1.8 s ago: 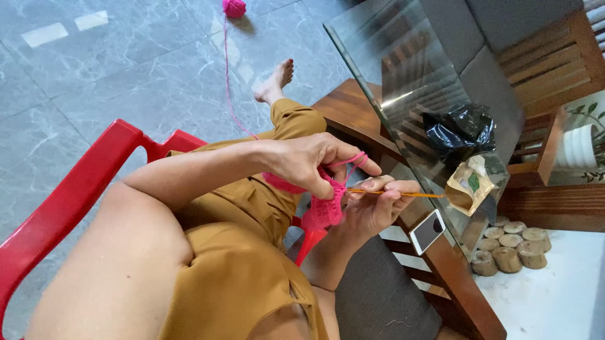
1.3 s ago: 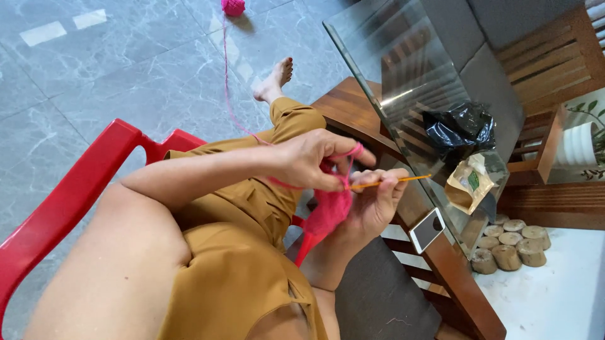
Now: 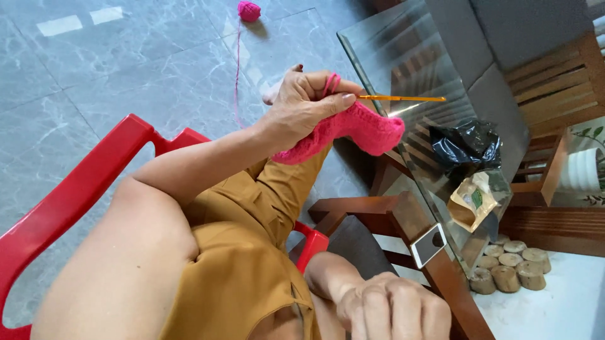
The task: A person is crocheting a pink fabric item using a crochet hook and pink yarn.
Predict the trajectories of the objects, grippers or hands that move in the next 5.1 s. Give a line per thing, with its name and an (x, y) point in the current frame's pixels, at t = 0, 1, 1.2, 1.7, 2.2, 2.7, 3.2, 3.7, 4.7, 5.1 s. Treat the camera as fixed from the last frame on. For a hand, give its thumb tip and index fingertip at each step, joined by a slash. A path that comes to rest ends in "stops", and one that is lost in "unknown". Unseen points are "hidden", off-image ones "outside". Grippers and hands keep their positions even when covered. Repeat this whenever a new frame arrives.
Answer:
pink crocheted fabric piece: (352, 126) (364, 152) (350, 169) (345, 177) (343, 166) (345, 176) (345, 180) (343, 179) (331, 169) (346, 177)
orange crochet hook: (401, 98) (403, 141) (395, 167) (390, 172) (376, 168) (391, 181) (396, 181) (398, 192) (372, 206) (395, 211)
left hand: (351, 96)/(360, 91) (366, 125)/(373, 122) (367, 148)/(371, 150) (350, 159)/(379, 90) (345, 147)/(368, 114) (350, 167)/(378, 101) (342, 168)/(376, 102) (341, 167)/(384, 112) (358, 169)/(380, 108) (347, 163)/(386, 113)
right hand: (418, 327)/(426, 338) (398, 164)/(401, 145) (377, 150)/(375, 131) (385, 160)/(382, 166) (377, 161)/(380, 159) (395, 181)/(398, 170) (398, 180)/(393, 174) (392, 184)/(388, 181) (372, 181)/(372, 180) (388, 197)/(390, 194)

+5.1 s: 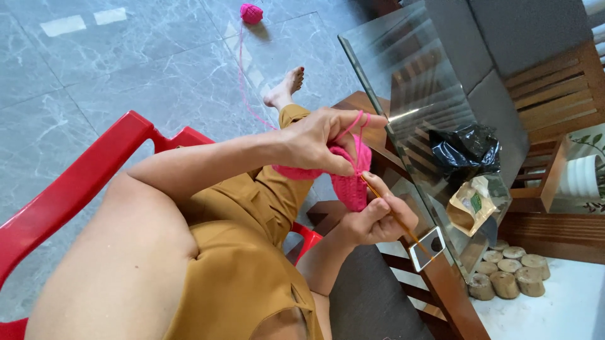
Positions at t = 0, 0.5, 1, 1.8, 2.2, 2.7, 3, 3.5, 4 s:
pink crocheted fabric piece: (348, 183) (351, 183) (347, 172) (351, 190) (348, 193) (359, 185) (358, 172) (357, 191) (355, 190)
orange crochet hook: (397, 218) (390, 196) (371, 210) (400, 220) (402, 213) (395, 197) (377, 208) (405, 214) (392, 234)
left hand: (349, 169)/(389, 120) (366, 175)/(398, 126) (373, 180)/(393, 126) (359, 181)/(398, 137) (354, 180)/(397, 153) (376, 187)/(393, 171) (377, 183)/(402, 147) (371, 185)/(399, 147) (364, 185)/(394, 156)
right hand: (390, 204)/(393, 201) (387, 193)/(393, 186) (371, 186)/(377, 187) (399, 212)/(404, 205) (401, 212)/(399, 203) (394, 196)/(401, 187) (380, 189)/(385, 194) (403, 207)/(409, 202) (397, 228)/(391, 195)

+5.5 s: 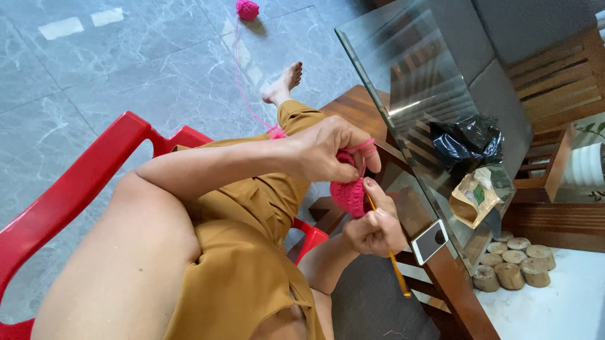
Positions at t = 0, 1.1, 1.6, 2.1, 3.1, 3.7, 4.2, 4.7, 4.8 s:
orange crochet hook: (386, 242) (410, 216) (398, 225) (402, 212) (404, 220) (409, 206) (403, 199) (394, 192) (393, 193)
left hand: (352, 174)/(380, 170) (366, 183)/(385, 162) (355, 171)/(375, 162) (350, 170)/(368, 165) (352, 175)/(369, 169) (354, 177)/(374, 174) (369, 178)/(385, 167) (371, 170)/(386, 142) (371, 177)/(383, 149)
right hand: (382, 217)/(370, 189) (410, 218)/(411, 202) (392, 220)/(383, 195) (395, 206)/(398, 201) (399, 213)/(398, 207) (406, 204)/(403, 196) (401, 199)/(401, 191) (385, 184)/(395, 179) (386, 185)/(393, 183)

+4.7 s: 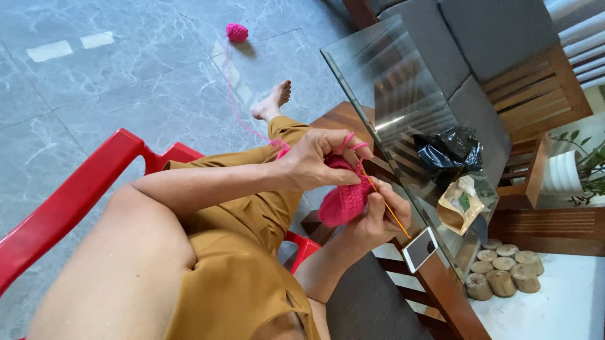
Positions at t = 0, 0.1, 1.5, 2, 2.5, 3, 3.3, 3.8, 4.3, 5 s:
pink crocheted fabric piece: (345, 196) (347, 200) (337, 197) (335, 197) (334, 199) (327, 199) (327, 202) (340, 205) (338, 194) (328, 197)
orange crochet hook: (384, 200) (383, 201) (390, 196) (393, 208) (392, 224) (379, 239) (396, 222) (394, 212) (382, 199) (368, 199)
left hand: (361, 179)/(373, 153) (361, 186)/(371, 159) (349, 175)/(361, 158) (349, 175)/(361, 159) (346, 182)/(364, 164) (342, 181)/(365, 164) (342, 186)/(367, 176) (354, 190)/(373, 175) (360, 177)/(372, 120) (353, 181)/(364, 113)
right hand: (375, 193)/(384, 188) (376, 194)/(382, 192) (390, 197)/(392, 188) (387, 206)/(394, 201) (381, 211)/(390, 212) (365, 221)/(376, 220) (389, 214)/(395, 212) (386, 209)/(391, 201) (374, 192)/(384, 187) (352, 179)/(362, 181)

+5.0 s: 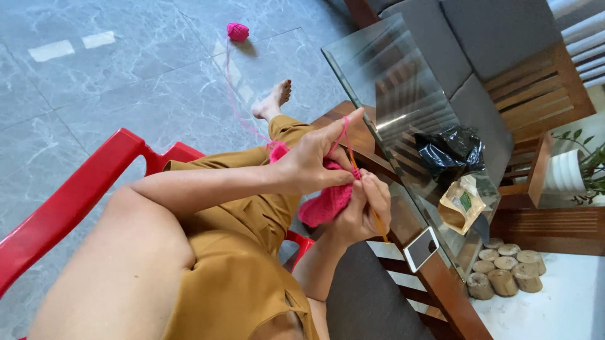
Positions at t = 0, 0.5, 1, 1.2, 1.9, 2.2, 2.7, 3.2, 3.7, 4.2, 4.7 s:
pink crocheted fabric piece: (329, 196) (335, 197) (338, 200) (338, 200) (336, 201) (331, 199) (314, 204) (310, 211) (311, 210) (340, 178) (335, 202)
orange crochet hook: (369, 198) (381, 198) (389, 207) (391, 214) (391, 223) (393, 223) (396, 225) (394, 220) (392, 205) (385, 197) (398, 191)
left hand: (354, 180)/(364, 113) (354, 187)/(368, 120) (353, 191)/(371, 117) (354, 189)/(366, 110) (353, 181)/(380, 124) (349, 178)/(385, 135) (339, 200)/(383, 168) (333, 201)/(369, 181) (338, 202)/(369, 182) (367, 177)/(373, 124) (328, 186)/(359, 129)
right hand: (353, 179)/(362, 181) (375, 196)/(380, 189) (379, 199)/(388, 197) (379, 203)/(385, 201) (386, 216)/(390, 200) (389, 219)/(393, 210) (387, 223)/(389, 216) (383, 218)/(388, 213) (392, 207)/(387, 200) (377, 183)/(371, 181) (401, 188)/(397, 190)

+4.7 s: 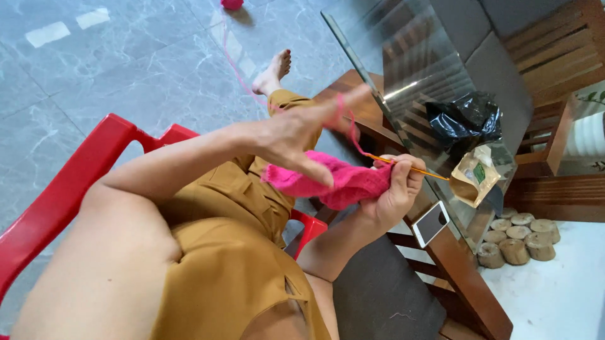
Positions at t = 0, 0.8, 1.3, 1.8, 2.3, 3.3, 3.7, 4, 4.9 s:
pink crocheted fabric piece: (338, 181) (335, 163) (332, 174) (329, 176) (340, 181) (312, 180) (311, 178) (308, 178) (306, 184)
orange crochet hook: (406, 167) (395, 166) (408, 175) (409, 183) (399, 177) (380, 195) (404, 174) (407, 182) (382, 202)
left hand: (328, 166)/(362, 100) (318, 126)/(361, 72) (311, 97)/(293, 115) (336, 117)/(299, 138) (356, 180)/(362, 77) (358, 179)/(368, 80) (351, 179)/(384, 89) (346, 173)/(389, 95) (337, 159)/(384, 102)
right hand: (410, 163)/(405, 166) (391, 160)/(384, 162) (403, 171)/(404, 169) (410, 181)/(402, 181) (399, 170)/(390, 170) (380, 177)/(389, 170) (412, 175)/(399, 168) (410, 180)/(398, 176) (364, 177)/(362, 178)

